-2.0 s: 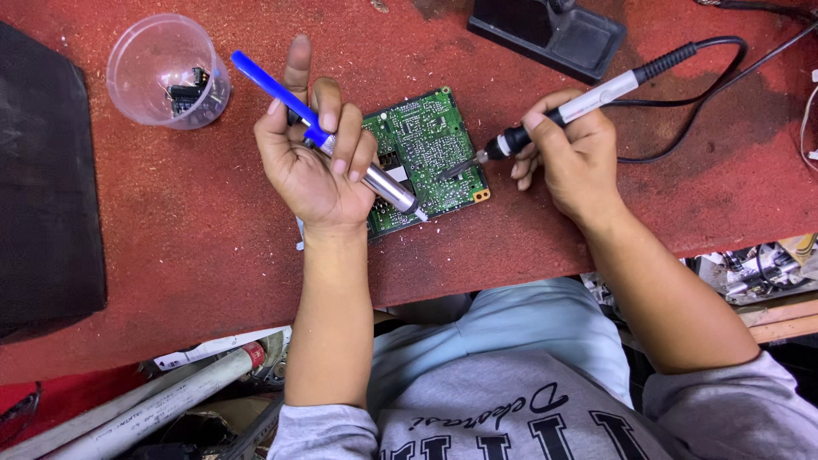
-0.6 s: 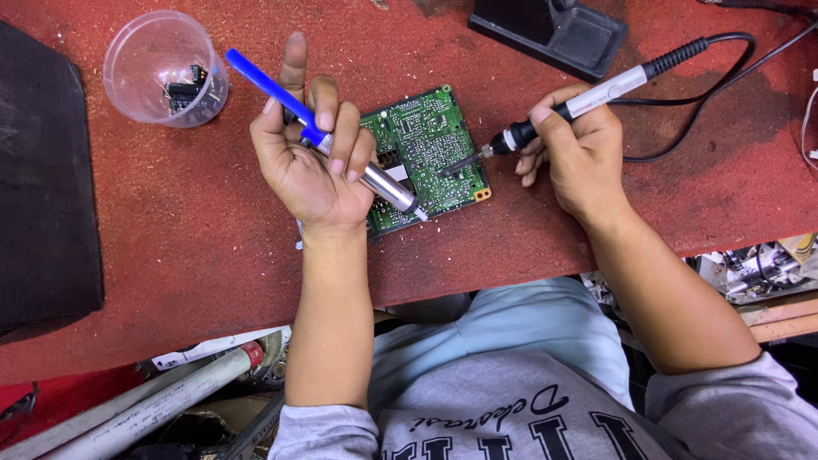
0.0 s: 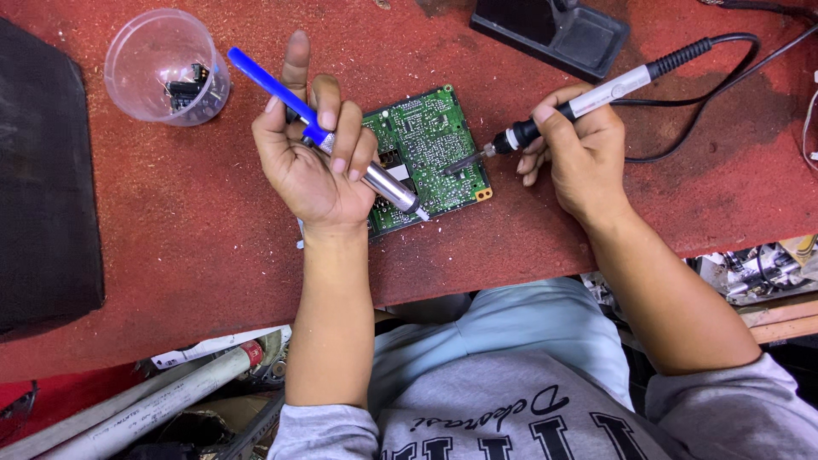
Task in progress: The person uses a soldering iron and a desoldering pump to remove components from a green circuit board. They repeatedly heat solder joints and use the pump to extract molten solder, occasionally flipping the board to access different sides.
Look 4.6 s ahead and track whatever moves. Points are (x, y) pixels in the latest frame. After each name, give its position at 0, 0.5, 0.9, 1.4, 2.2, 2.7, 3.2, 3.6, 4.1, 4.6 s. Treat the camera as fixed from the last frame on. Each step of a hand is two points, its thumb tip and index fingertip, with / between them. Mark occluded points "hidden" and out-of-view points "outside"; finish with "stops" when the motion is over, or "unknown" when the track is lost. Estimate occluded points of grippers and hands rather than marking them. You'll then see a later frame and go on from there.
blue and silver desoldering pump: (325, 139) (326, 139) (326, 138) (326, 138) (327, 130) (339, 116) (348, 120) (327, 147) (341, 134) (362, 125)
black and white soldering iron: (571, 109) (568, 109) (563, 96) (567, 95) (570, 122) (575, 219) (567, 227) stops
left hand: (279, 100)/(300, 38) (281, 99)/(303, 38) (282, 97)/(305, 37) (280, 97)/(303, 38) (274, 109)/(298, 54) (316, 93)/(299, 53) (328, 99)/(306, 52) (237, 125)/(319, 118) (295, 106)/(330, 82) (350, 109)/(348, 63)
right hand: (540, 107)/(546, 108) (536, 105)/(544, 109) (532, 93)/(539, 99) (535, 94)/(542, 99) (535, 122)/(537, 116) (525, 209)/(558, 197) (519, 214)/(548, 201) (515, 217)/(542, 201) stops

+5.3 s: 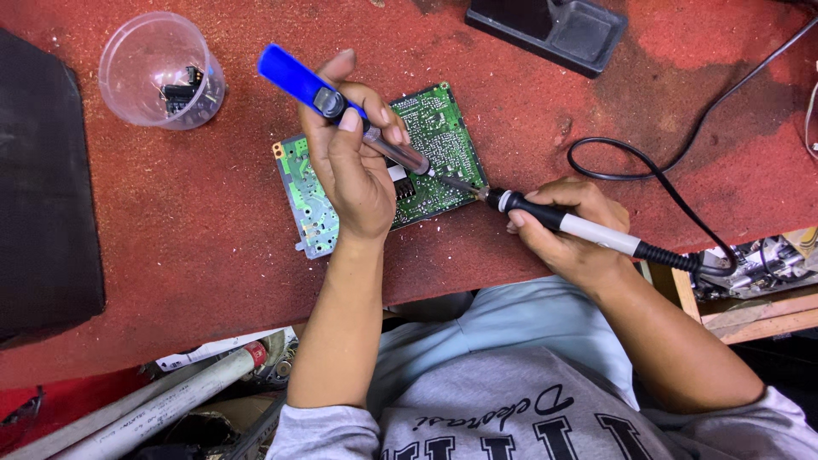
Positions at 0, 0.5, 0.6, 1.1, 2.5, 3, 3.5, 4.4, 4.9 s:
blue and silver desoldering pump: (363, 128) (412, 120) (438, 127) (346, 123) (309, 146) (323, 139) (324, 139) (355, 127) (377, 126)
black and white soldering iron: (562, 222) (605, 204) (614, 199) (573, 212) (566, 215) (567, 215) (565, 217) (561, 220) (578, 220)
left hand: (353, 113)/(346, 63) (437, 122)/(409, 55) (458, 133)/(423, 61) (338, 106)/(290, 53) (258, 110)/(219, 54) (268, 102)/(258, 45) (270, 102)/(262, 47) (315, 107)/(306, 53) (354, 104)/(350, 53)
right hand: (516, 212)/(541, 196) (556, 185)/(584, 178) (563, 180)/(591, 176) (523, 202)/(549, 189) (517, 209)/(540, 193) (519, 208)/(541, 193) (517, 209)/(540, 194) (512, 215)/(535, 197) (529, 210)/(552, 194)

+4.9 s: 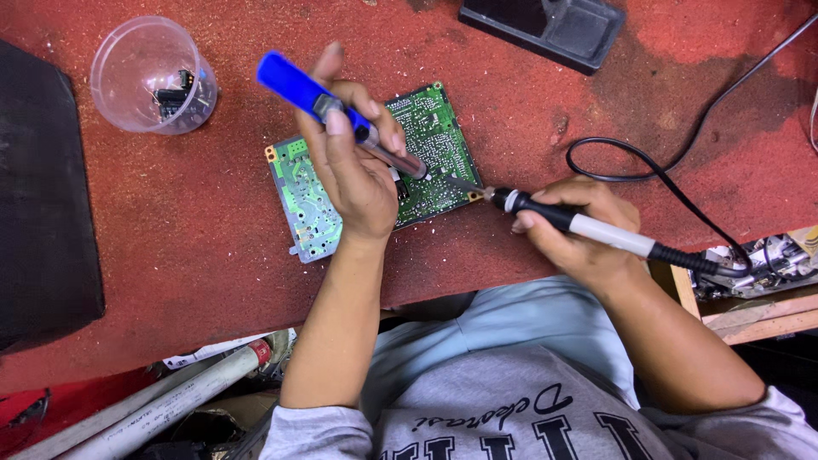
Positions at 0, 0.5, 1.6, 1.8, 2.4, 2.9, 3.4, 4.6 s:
blue and silver desoldering pump: (364, 132) (447, 128) (313, 158) (321, 152) (320, 144) (315, 141) (316, 139) (331, 129)
black and white soldering iron: (573, 224) (614, 209) (558, 225) stops
left hand: (339, 111)/(335, 58) (468, 129)/(449, 88) (210, 122)/(298, 150) (270, 106)/(272, 41) (274, 104)/(274, 45) (270, 103)/(269, 47) (266, 103)/(266, 54) (277, 104)/(288, 62)
right hand: (523, 214)/(546, 196) (563, 186)/(592, 177) (506, 220)/(531, 201) stops

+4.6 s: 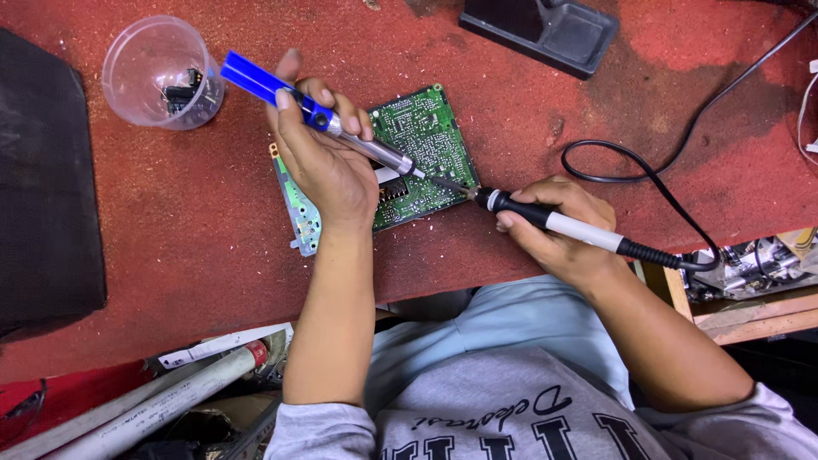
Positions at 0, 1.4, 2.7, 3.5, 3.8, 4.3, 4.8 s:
blue and silver desoldering pump: (334, 124) (346, 119) (319, 137) (297, 101) (293, 119) (291, 137) (307, 113)
left hand: (282, 97)/(293, 59) (337, 104)/(294, 63) (270, 93)/(263, 36) (253, 88)/(244, 42) (211, 113)/(286, 50) (221, 106)/(293, 116) (280, 87)/(288, 45)

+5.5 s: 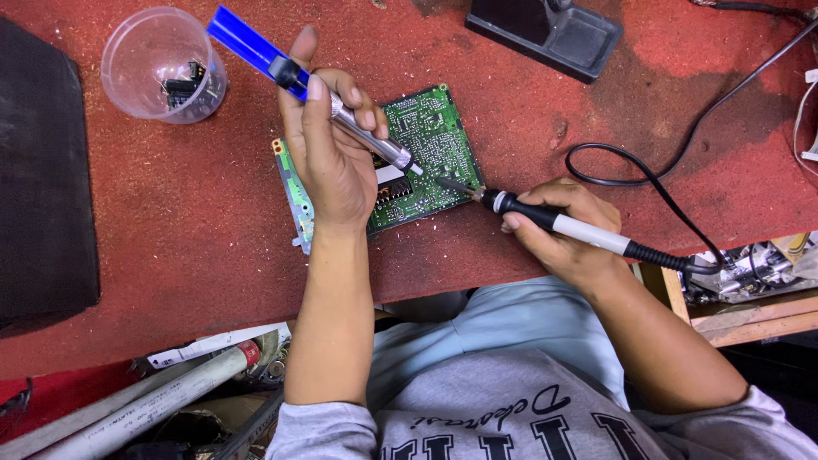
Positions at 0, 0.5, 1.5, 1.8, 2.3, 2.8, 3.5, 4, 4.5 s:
blue and silver desoldering pump: (327, 102) (330, 103) (349, 104) (351, 106) (356, 107) (387, 110) (331, 103) (324, 103) (327, 108)
black and white soldering iron: (556, 222) (563, 206) (568, 191) (568, 192) (565, 194) (602, 187) (566, 201) (563, 204) (569, 200)
left hand: (318, 85)/(309, 38) (322, 86)/(314, 38) (343, 84)/(334, 41) (346, 84)/(336, 40) (353, 84)/(342, 41) (395, 96)/(381, 48) (318, 93)/(301, 39) (298, 91)/(301, 41) (300, 91)/(309, 46)
right hand: (508, 215)/(530, 198) (518, 201)/(537, 187) (523, 187)/(540, 176) (522, 188)/(539, 176) (522, 190)/(539, 180) (558, 174)/(575, 167) (522, 196)/(540, 182) stops

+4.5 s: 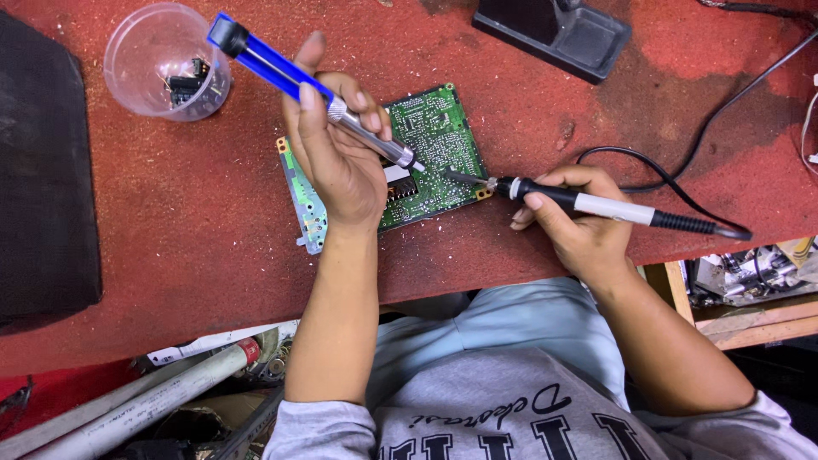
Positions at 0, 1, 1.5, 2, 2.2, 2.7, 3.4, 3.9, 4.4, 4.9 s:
blue and silver desoldering pump: (334, 107) (335, 135) (332, 133) (330, 135) (331, 135) (330, 135) (344, 124) (351, 124) (353, 125) (358, 125)
left hand: (307, 90)/(316, 44) (297, 95)/(295, 24) (283, 92)/(306, 29) (282, 92)/(307, 30) (282, 92)/(308, 30) (280, 91)/(308, 31) (291, 98)/(316, 47) (302, 98)/(323, 51) (305, 99)/(324, 50) (313, 101)/(331, 51)

